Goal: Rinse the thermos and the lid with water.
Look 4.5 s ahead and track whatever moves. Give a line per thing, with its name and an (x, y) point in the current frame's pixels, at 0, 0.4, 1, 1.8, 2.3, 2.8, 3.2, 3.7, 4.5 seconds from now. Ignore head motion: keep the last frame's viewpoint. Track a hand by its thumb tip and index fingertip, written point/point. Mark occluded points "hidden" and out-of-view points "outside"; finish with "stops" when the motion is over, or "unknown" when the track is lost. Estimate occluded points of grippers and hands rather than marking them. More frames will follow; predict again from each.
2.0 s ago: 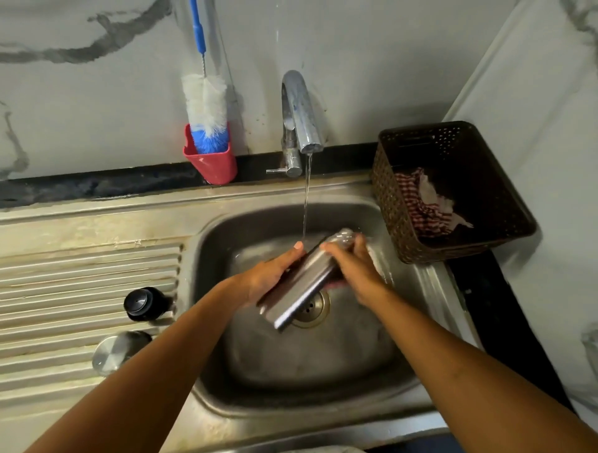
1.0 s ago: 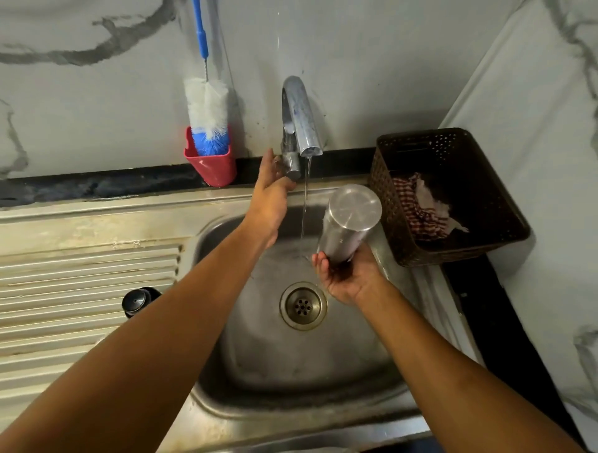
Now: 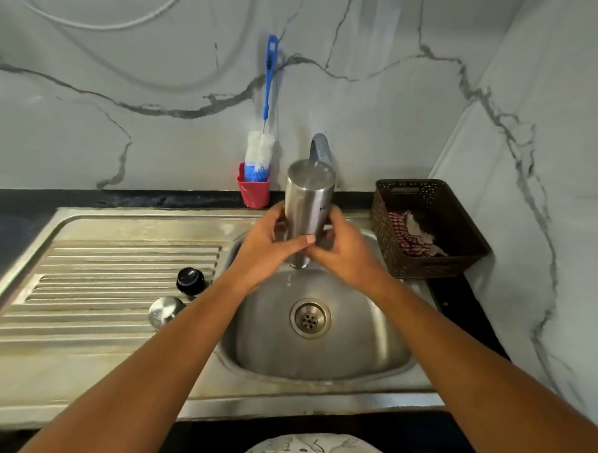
stainless steel thermos: (306, 213) (256, 227) (179, 208) stops
black thermos lid: (192, 281) (192, 281) (192, 281) (192, 281) (190, 280) (288, 236) (324, 225) (318, 240) (317, 238)
chrome tap lever: (310, 186) (310, 186) (310, 186) (310, 186) (310, 186) (310, 186) (311, 188) (302, 196) (302, 196)
left hand: (317, 241)/(297, 205) (266, 248)/(253, 219) (185, 230)/(178, 204) (181, 238)/(162, 213) (175, 269)/(184, 272) (273, 227)/(282, 228) (322, 191)/(320, 194) (308, 216)/(314, 218) (313, 213)/(314, 232)
right hand: (297, 249)/(312, 212) (251, 256)/(263, 223) (172, 234)/(190, 206) (192, 248)/(212, 219) (188, 291)/(188, 267) (285, 239)/(289, 228) (322, 223)/(325, 219) (317, 232)/(315, 229) (320, 219)/(317, 227)

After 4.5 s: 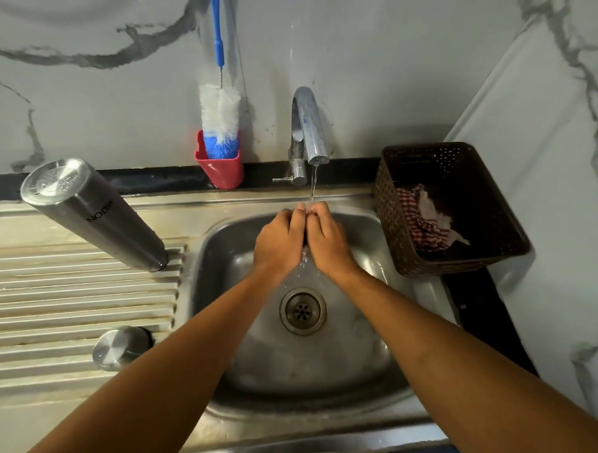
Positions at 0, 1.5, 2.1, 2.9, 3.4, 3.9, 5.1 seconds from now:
left hand: (300, 203)/(303, 222) (303, 190)/(310, 209) (294, 197)/(310, 214) (293, 191)/(312, 219) (293, 209)/(318, 225) (302, 220)/(325, 234) (304, 197)/(314, 226)
right hand: (309, 209)/(305, 219) (311, 197)/(302, 212) (310, 192)/(302, 212) (305, 206)/(304, 205) (295, 214)/(294, 207) (308, 212)/(304, 216) (317, 202)/(302, 215)

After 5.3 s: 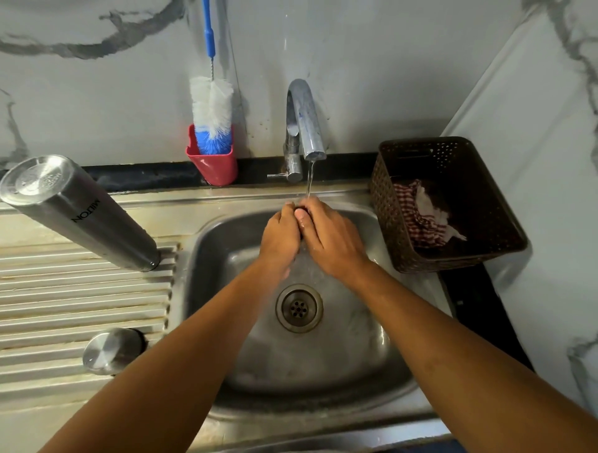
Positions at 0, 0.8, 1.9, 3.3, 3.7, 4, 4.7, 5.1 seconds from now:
left hand: (288, 201)/(309, 221) (292, 197)/(302, 213) (293, 208)/(309, 221) (295, 213)/(311, 215) (293, 216)/(306, 218) (290, 211)/(314, 218) (293, 220)/(318, 224) (293, 220)/(319, 228)
right hand: (302, 210)/(300, 209) (305, 195)/(294, 208) (299, 208)/(301, 199) (297, 217)/(297, 205) (296, 216)/(294, 198) (293, 209)/(294, 209) (297, 222)/(298, 214) (312, 213)/(302, 212)

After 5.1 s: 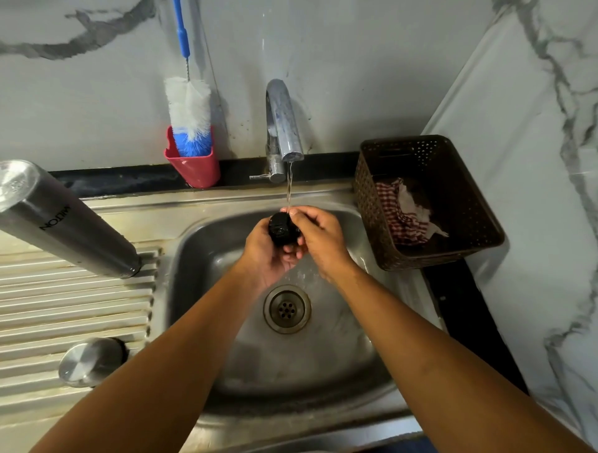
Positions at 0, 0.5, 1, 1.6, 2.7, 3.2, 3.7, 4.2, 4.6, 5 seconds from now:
black thermos lid: (284, 229) (291, 226) (291, 227) (285, 225) (291, 228) (287, 223) (287, 235) (294, 290) (281, 289) (218, 295)
chrome tap lever: (260, 177) (260, 177) (260, 177) (260, 177) (260, 177) (269, 165) (272, 155) stops
left hand: (277, 221)/(303, 229) (278, 216)/(303, 220) (284, 215)/(295, 217) (270, 234)/(274, 208) (273, 205)/(273, 197) (273, 201)/(273, 167) (270, 235)/(282, 237) (261, 268)/(268, 277) (239, 284)/(244, 279) (185, 275)/(190, 278)
right hand: (295, 213)/(286, 213) (305, 204)/(293, 212) (293, 200)/(290, 210) (282, 242)/(284, 213) (295, 218)/(282, 222) (284, 202)/(270, 228) (291, 254)/(277, 223) (294, 303)/(288, 276) (282, 305)/(279, 277) (216, 304)/(220, 273)

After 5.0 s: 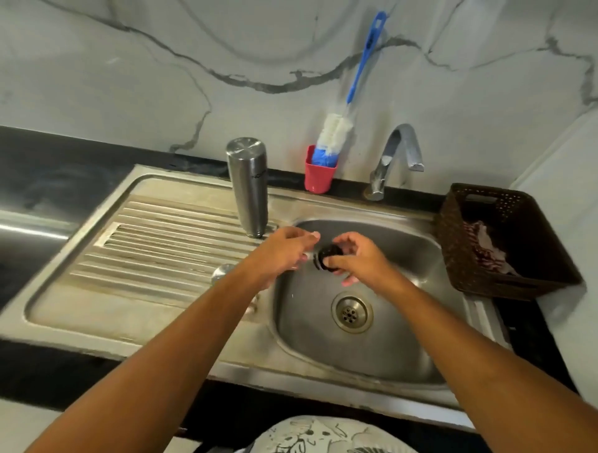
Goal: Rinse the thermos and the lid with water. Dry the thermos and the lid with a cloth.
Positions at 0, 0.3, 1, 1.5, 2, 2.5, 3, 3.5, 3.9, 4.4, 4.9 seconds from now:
stainless steel thermos: (249, 187) (249, 187) (249, 187) (249, 187) (249, 187) (249, 187) (249, 187) (249, 187) (250, 186) (316, 181) (327, 218)
black thermos lid: (328, 258) (262, 240) (251, 245) (243, 248) stops
red and white checkered cloth: (485, 249) (485, 249) (485, 249) (485, 249) (473, 245) (483, 244) (463, 218) (343, 220) (330, 203) (327, 192) (331, 217)
left hand: (318, 231)/(314, 238) (246, 208)/(250, 230) (280, 234)/(274, 228) (394, 292)/(399, 255) (465, 242)/(483, 235) (466, 245)/(490, 229) (460, 195)/(474, 196) (308, 218)/(309, 204) (270, 196)/(232, 168) (307, 140)/(310, 150) (319, 175)/(339, 191)
right hand: (325, 263)/(331, 244) (271, 235)/(268, 228) (303, 240)/(306, 229) (411, 301)/(402, 264) (470, 235)/(466, 236) (486, 233)/(486, 234) (498, 195)/(485, 195) (358, 189)/(331, 201) (348, 180)/(328, 184) (315, 183)/(321, 145) (323, 212)/(329, 167)

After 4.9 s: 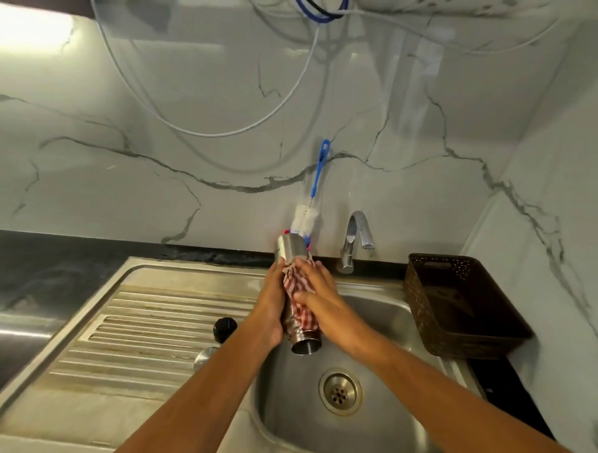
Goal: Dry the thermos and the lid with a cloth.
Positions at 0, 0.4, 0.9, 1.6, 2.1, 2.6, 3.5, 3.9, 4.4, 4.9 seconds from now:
stainless steel thermos: (299, 294) (304, 293) (315, 297) (313, 306) (315, 307) (318, 312) (313, 318) (309, 312) (319, 311) (324, 306)
red and white checkered cloth: (301, 294) (306, 292) (318, 280) (315, 301) (315, 300) (316, 295) (309, 301) (310, 310) (319, 295) (327, 290)
left hand: (288, 259)/(307, 270) (291, 259)/(319, 277) (309, 262)/(329, 278) (307, 271)/(324, 288) (309, 276)/(330, 294) (314, 278)/(335, 298) (307, 282)/(326, 298) (302, 275)/(319, 293) (313, 273)/(336, 292) (321, 259)/(348, 284)
right hand: (292, 290)/(295, 252) (296, 289)/(304, 249) (310, 272)/(316, 240) (308, 303)/(310, 264) (305, 307)/(306, 265) (306, 298)/(309, 259) (301, 306)/(301, 264) (300, 314)/(303, 271) (315, 297)/(312, 259) (321, 291)/(328, 253)

